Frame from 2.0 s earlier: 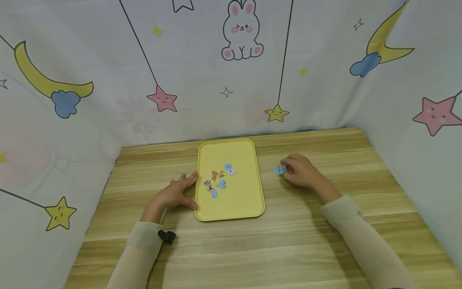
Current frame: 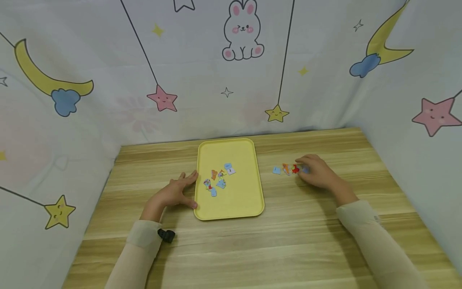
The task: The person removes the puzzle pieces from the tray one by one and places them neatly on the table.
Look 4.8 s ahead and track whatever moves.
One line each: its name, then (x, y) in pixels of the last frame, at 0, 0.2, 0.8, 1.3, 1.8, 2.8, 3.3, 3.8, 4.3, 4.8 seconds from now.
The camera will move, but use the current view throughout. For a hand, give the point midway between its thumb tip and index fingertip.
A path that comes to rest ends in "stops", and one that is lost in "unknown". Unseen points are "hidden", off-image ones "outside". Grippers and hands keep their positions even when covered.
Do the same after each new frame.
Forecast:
blue and white puzzle piece with dark mark: (230, 169) (230, 169) (230, 169) (230, 169) (230, 169) (229, 169) (230, 170) (233, 170) (237, 171) (242, 171)
right hand: (293, 167) (285, 165) (261, 162) (248, 161) (239, 163) (224, 168) (223, 171) (225, 170) (230, 169) (236, 170)

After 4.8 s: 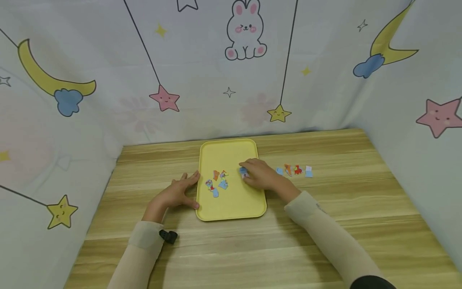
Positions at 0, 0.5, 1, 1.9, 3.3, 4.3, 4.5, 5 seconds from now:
blue and white puzzle piece with dark mark: (244, 172) (251, 173) (259, 175) (270, 178) (281, 182) hidden hidden (282, 183)
right hand: (238, 170) (246, 171) (253, 173) (264, 176) (274, 181) (246, 180) (242, 180) (233, 180)

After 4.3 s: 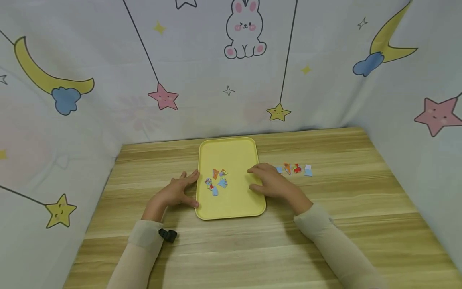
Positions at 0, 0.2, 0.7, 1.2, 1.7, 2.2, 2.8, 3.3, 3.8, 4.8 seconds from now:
yellow and blue cartoon puzzle piece: (222, 178) (222, 178) (222, 178) (222, 178) (222, 178) (223, 180) (227, 181) (232, 181) (238, 181) (255, 177)
right hand: (245, 179) (241, 178) (233, 178) (224, 179) (220, 180) (217, 179) (221, 179) (228, 179) (234, 179) (252, 175)

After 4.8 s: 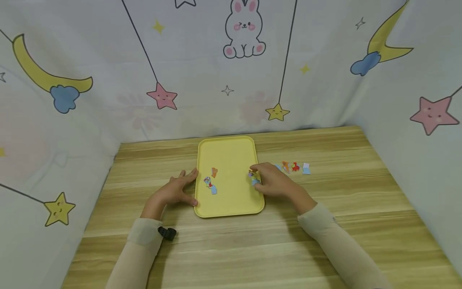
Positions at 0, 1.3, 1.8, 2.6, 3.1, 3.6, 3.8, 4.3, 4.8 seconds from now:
yellow and blue cartoon puzzle piece: (253, 177) (277, 179) (285, 181) (289, 184) stops
right hand: (250, 176) (274, 178) (280, 179) (285, 181) (272, 179) (257, 176) (250, 177) (237, 178) (224, 183)

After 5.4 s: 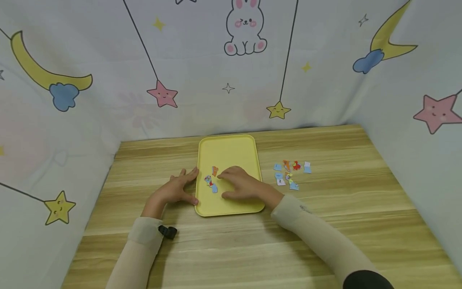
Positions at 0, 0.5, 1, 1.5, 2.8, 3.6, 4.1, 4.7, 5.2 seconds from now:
red and blue cartoon puzzle piece: (212, 184) (212, 184) (213, 186) (214, 188) (219, 191) (223, 188) (227, 187) (236, 187) (245, 187)
right hand: (217, 186) (213, 186) (211, 189) (209, 190) (215, 196) (218, 190) (222, 189) (230, 189) (239, 188)

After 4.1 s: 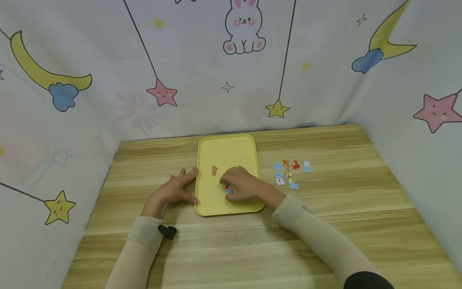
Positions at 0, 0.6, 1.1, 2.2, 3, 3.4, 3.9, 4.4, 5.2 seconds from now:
red and blue cartoon puzzle piece: (227, 187) (235, 187) (244, 186) (274, 181) (296, 180) (300, 180) stops
right hand: (221, 189) (229, 188) (238, 188) (266, 180) (288, 179) (292, 179) (293, 175) (276, 167) (248, 168)

